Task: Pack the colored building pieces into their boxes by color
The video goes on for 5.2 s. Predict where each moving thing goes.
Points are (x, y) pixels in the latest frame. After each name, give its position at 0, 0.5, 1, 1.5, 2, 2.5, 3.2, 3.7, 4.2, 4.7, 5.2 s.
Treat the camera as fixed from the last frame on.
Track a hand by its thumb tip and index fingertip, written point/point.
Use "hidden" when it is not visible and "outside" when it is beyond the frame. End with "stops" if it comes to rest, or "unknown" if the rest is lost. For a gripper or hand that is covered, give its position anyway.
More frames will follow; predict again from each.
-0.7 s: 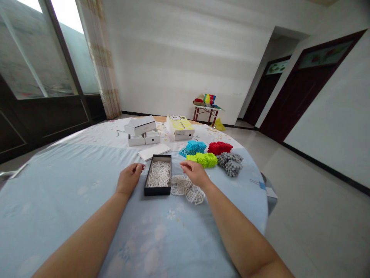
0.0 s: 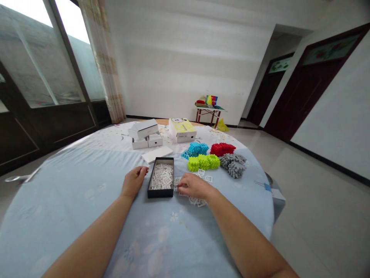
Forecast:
bunch of white building pieces: (179, 185) (178, 182) (179, 181) (181, 166) hidden hidden hidden hidden hidden hidden hidden
bunch of white building pieces: hidden hidden hidden hidden hidden hidden (189, 177) (193, 175) (169, 165) hidden hidden
right hand: (179, 190)/(180, 190) (180, 180)/(180, 180) (181, 179)/(180, 179) (184, 167)/(182, 167) (177, 170)/(174, 167) (186, 193)/(183, 180) (190, 178)/(186, 178) (195, 172)/(191, 170) (173, 161)/(170, 157) (186, 172)/(184, 168) (184, 192)/(180, 183)

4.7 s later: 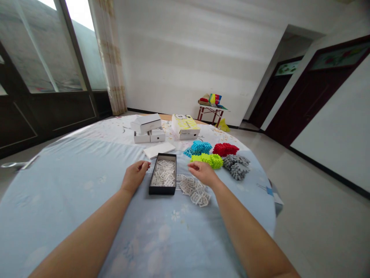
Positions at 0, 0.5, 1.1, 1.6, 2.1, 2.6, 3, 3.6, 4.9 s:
bunch of white building pieces: hidden hidden (189, 179) (189, 178) (192, 175) (182, 161) (170, 162) hidden hidden
right hand: (189, 171)/(187, 167) (185, 191)/(182, 181) (194, 181)/(187, 175) (188, 181)/(188, 176) (195, 175)/(191, 174) (185, 164)/(179, 161) (173, 159)/(168, 150) (181, 186)/(179, 174) (185, 178)/(180, 176)

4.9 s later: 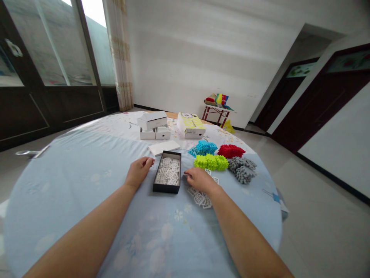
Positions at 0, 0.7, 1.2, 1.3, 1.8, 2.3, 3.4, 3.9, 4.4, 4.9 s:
bunch of white building pieces: (186, 177) (180, 154) hidden hidden hidden hidden hidden hidden hidden hidden
bunch of white building pieces: hidden hidden hidden hidden (195, 174) (208, 172) (187, 158) hidden hidden hidden
right hand: (189, 177)/(183, 175) (183, 155)/(179, 150) (194, 165)/(189, 162) (195, 170)/(191, 166) (195, 172)/(192, 169) (210, 170)/(208, 169) (187, 164)/(188, 160) (197, 198)/(194, 178) (199, 200)/(195, 181) (196, 192)/(193, 180)

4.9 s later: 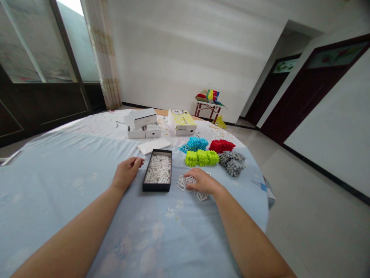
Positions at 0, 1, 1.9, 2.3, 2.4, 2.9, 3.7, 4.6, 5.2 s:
bunch of white building pieces: (190, 181) (180, 156) hidden hidden hidden hidden hidden hidden hidden
bunch of white building pieces: hidden (181, 183) (181, 183) (182, 182) (181, 182) (181, 183) (180, 183) (174, 164) hidden
right hand: (188, 189)/(184, 177) (177, 161)/(175, 158) (182, 187)/(181, 175) (182, 189)/(179, 177) (181, 191)/(178, 178) (181, 191)/(180, 181) (180, 192)/(177, 182) (174, 170)/(177, 167) (189, 179)/(189, 171)

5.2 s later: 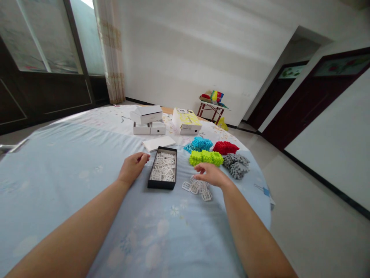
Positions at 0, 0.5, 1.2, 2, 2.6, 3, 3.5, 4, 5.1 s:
bunch of white building pieces: hidden (202, 183) (199, 173) (170, 156) hidden hidden hidden hidden hidden
bunch of white building pieces: hidden hidden hidden hidden (207, 178) (208, 177) (209, 174) (169, 156) hidden
bunch of white building pieces: hidden (206, 191) (206, 191) (206, 191) (206, 191) (206, 191) (206, 191) (206, 191) (200, 177)
right hand: (194, 178)/(194, 170) (200, 193)/(199, 178) (200, 173)/(201, 173) (173, 157)/(171, 153) (206, 170)/(205, 167) (210, 177)/(208, 171) (207, 172)/(207, 171) (180, 152)/(179, 148) (197, 182)/(199, 178)

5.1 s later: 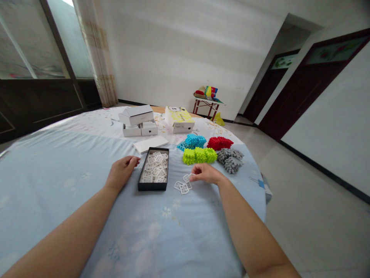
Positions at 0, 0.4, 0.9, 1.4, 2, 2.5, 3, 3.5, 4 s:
bunch of white building pieces: (190, 177) (189, 177) (170, 159) hidden hidden hidden hidden hidden hidden
bunch of white building pieces: (183, 187) (183, 187) (183, 187) (183, 187) (183, 186) (181, 185) (163, 156) hidden hidden
left hand: (138, 158)/(141, 161) (138, 158)/(141, 161) (138, 158)/(140, 161) (138, 158)/(141, 162) (138, 158)/(141, 161) (137, 158)/(140, 161) (137, 158)/(141, 162) (142, 159)/(145, 158) (163, 167)/(166, 161)
right hand: (190, 181)/(193, 177) (189, 182)/(190, 177) (170, 164)/(172, 159) (182, 186)/(185, 180) (184, 191)/(185, 183) (180, 193)/(180, 184) (165, 156)/(169, 152) (175, 158)/(175, 157) (179, 168)/(178, 167)

